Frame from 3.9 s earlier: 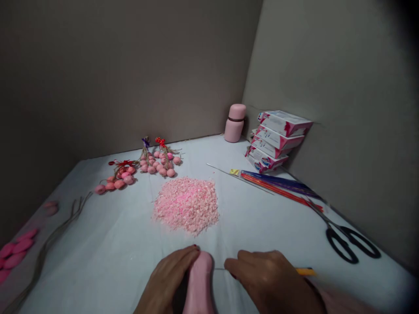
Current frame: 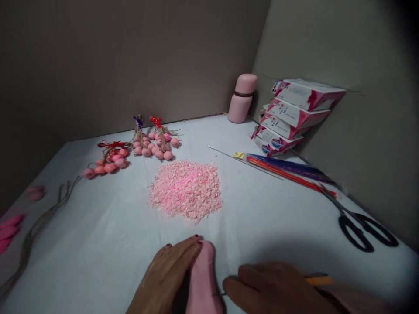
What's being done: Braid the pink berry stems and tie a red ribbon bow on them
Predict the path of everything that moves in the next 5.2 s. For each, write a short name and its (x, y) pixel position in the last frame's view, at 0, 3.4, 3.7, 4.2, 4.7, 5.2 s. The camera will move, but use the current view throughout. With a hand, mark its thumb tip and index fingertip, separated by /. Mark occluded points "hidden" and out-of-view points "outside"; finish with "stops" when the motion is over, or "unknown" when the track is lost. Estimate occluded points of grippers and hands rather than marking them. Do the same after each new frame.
pink soap bar: (203, 281) (200, 290) stops
left hand: (196, 294)/(200, 246) (193, 296)/(205, 263) (190, 305)/(201, 261) (191, 292)/(206, 261) (191, 296)/(202, 261) (189, 294)/(199, 259)

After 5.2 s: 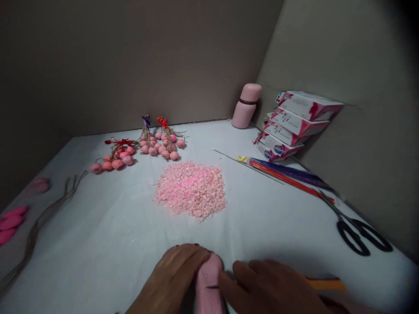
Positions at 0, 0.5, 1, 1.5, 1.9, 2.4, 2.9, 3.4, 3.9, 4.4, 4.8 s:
pink soap bar: (209, 286) (210, 285) (210, 282) (210, 283) (211, 283) (211, 282) (207, 281) (213, 307) (212, 310) (212, 310) (212, 307)
yellow craft knife: (275, 284) (278, 284) (278, 283) (276, 282) (274, 279) (274, 278) (272, 272) (276, 286) (274, 298) stops
left hand: (196, 288)/(205, 255) (194, 284)/(204, 253) (198, 288)/(210, 254) (200, 297)/(209, 252) (198, 290)/(209, 252) (197, 293)/(208, 252) (190, 284)/(200, 251) outside/(211, 263) outside/(212, 266) outside/(212, 267) outside/(211, 264)

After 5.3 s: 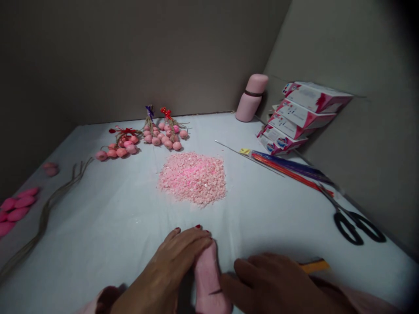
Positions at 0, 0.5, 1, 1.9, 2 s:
pink soap bar: (209, 279) (211, 276) (211, 273) (213, 270) (214, 270)
yellow craft knife: (269, 279) (272, 276) (271, 272) (269, 265) (269, 263)
left hand: (193, 280)/(212, 239) (193, 285)/(206, 241) (203, 266)/(211, 237) (208, 278)/(211, 238) (210, 280)/(210, 237)
right hand: (237, 302)/(228, 285) (237, 294)/(235, 285) (238, 289)/(237, 286) (244, 284)/(249, 284) (245, 279)/(250, 281)

